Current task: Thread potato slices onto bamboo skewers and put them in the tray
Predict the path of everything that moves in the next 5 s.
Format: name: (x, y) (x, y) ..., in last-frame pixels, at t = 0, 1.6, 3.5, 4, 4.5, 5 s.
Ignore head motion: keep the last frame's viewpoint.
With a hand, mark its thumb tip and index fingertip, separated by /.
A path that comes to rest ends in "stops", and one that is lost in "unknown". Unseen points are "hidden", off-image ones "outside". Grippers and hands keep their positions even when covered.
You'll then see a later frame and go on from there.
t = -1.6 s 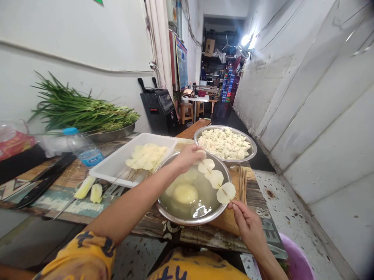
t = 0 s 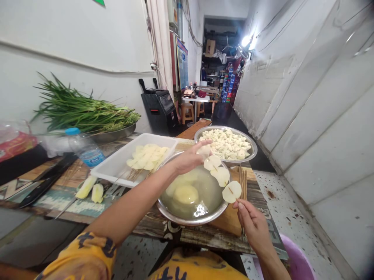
bamboo skewer with potato slices: (223, 177) (222, 174) (230, 176) (266, 175) (290, 178) (360, 235)
thin potato slice: (205, 151) (206, 151) (201, 145) (226, 183) (256, 211) (316, 261)
left hand: (208, 161)/(213, 142) (207, 157)/(207, 153) (202, 147)/(200, 146) (232, 182)/(233, 180) (272, 221)/(279, 222) (196, 175)/(197, 168)
right hand: (238, 205)/(233, 205) (238, 202)/(232, 202) (248, 205)/(242, 207) (274, 208)/(266, 210) (297, 217)/(284, 215) (354, 251)/(347, 254)

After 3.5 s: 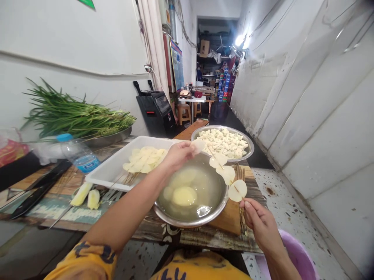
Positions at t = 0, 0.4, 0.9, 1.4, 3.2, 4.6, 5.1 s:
bamboo skewer with potato slices: (228, 175) (263, 172) (286, 174) (356, 228) (236, 184) (225, 187) (225, 187)
thin potato slice: (198, 145) (224, 182) (255, 209) (315, 255) hidden hidden hidden
left hand: (198, 148)/(196, 147) (229, 181)/(230, 180) (270, 218)/(276, 219) (194, 176)/(195, 169) (212, 195)/(214, 189) (203, 154)/(200, 153) (203, 154)/(201, 154)
right hand: (246, 203)/(240, 205) (272, 205)/(264, 207) (294, 213)/(281, 212) (351, 244)/(345, 247) (255, 217)/(250, 218) (244, 215)/(238, 218) (244, 216)/(238, 218)

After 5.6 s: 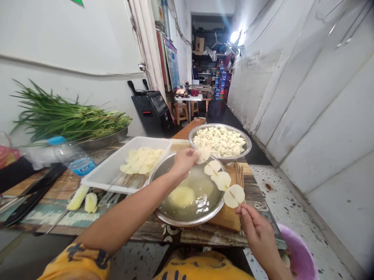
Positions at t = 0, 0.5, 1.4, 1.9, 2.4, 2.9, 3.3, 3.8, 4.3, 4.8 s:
bamboo skewer with potato slices: (223, 181) (222, 181) (222, 174) (219, 172) (218, 166) (163, 137) (142, 156) hidden hidden hidden
thin potato slice: (203, 155) (201, 155) (205, 151) (203, 152) (203, 145) (155, 113) (147, 143) hidden hidden hidden
left hand: (202, 153)/(199, 154) (198, 153)/(200, 150) (207, 156)/(206, 154) (208, 159)/(209, 156) (216, 166)/(218, 166) (164, 134)/(166, 136) (145, 153)/(139, 153) (155, 160)/(152, 159) (200, 188)/(204, 179) (202, 196)/(207, 187)
right hand: (241, 211)/(236, 212) (240, 209)/(235, 210) (238, 203)/(233, 204) (235, 199)/(230, 203) (232, 192)/(226, 196) (237, 207)/(234, 197) (256, 203)/(255, 199) (252, 198)/(251, 197) (242, 189)/(245, 191) (247, 183)/(246, 187)

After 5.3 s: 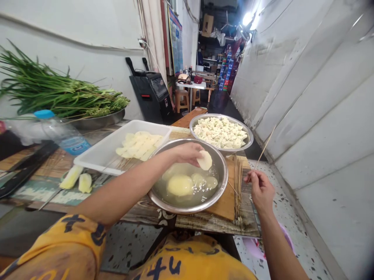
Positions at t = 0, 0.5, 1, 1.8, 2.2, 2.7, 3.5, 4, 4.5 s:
bamboo skewer: (263, 151) (215, 176) (216, 173) (219, 173) (217, 174) (216, 172) (219, 173) (217, 172) (222, 170)
large potato slice: (205, 160) (205, 145) (206, 143) (203, 149) (202, 145) (205, 142) (211, 145) stops
left hand: (209, 157)/(205, 154) (205, 143)/(199, 142) (207, 143)/(200, 141) (206, 154)/(204, 146) (204, 143)/(198, 141) (205, 144)/(200, 142) (207, 147)/(204, 146) stops
right hand: (253, 174)/(249, 175) (225, 199)/(219, 195) (227, 198)/(221, 194) (231, 197)/(224, 193) (228, 201)/(222, 195) (229, 199)/(222, 194) (223, 185)/(218, 183) (222, 183)/(216, 182) (226, 178)/(219, 181)

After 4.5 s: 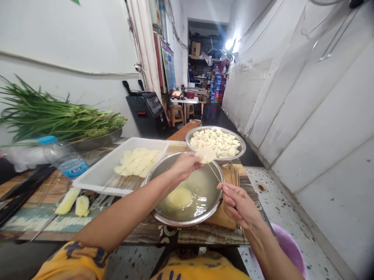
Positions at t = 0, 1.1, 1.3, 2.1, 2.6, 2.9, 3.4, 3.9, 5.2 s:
large potato slice: (206, 156) (208, 157) (208, 157) (205, 157) (207, 160) (208, 159) (210, 159) (214, 161) (216, 164)
left hand: (204, 158)/(200, 158) (209, 154)/(207, 157) (208, 155)/(204, 157) (207, 154)/(204, 157) (205, 158)/(207, 157) (205, 158)/(208, 157) (207, 156)/(210, 158) (214, 156)/(215, 162) (212, 160)/(214, 166)
right hand: (223, 186)/(217, 189) (225, 197)/(219, 192) (224, 197)/(219, 192) (228, 196)/(222, 188) (228, 199)/(222, 194) (225, 196)/(219, 198) (222, 196)/(218, 197) (222, 192)/(218, 196) (224, 188)/(219, 184)

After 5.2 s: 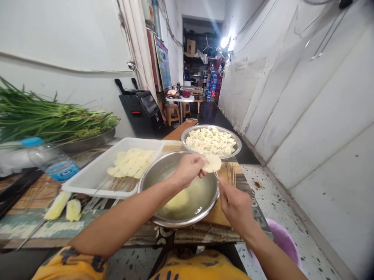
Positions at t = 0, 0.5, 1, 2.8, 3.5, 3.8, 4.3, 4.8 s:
bamboo skewer: (217, 177) (219, 178) (220, 178) (221, 163) (214, 182) stops
large potato slice: (212, 163) (212, 160) (218, 166) (223, 167) (216, 184) stops
left hand: (208, 160)/(210, 165) (209, 158)/(209, 163) (214, 165)/(213, 172) (199, 190)/(198, 186) (196, 160)/(200, 158) (198, 157)/(199, 157) (198, 155)/(197, 155) (198, 158)/(195, 156)
right hand: (220, 187)/(215, 183) (223, 181)/(218, 183) (221, 179)/(217, 184) (231, 190)/(227, 195) (228, 205)/(220, 206) (229, 207)/(221, 207) stops

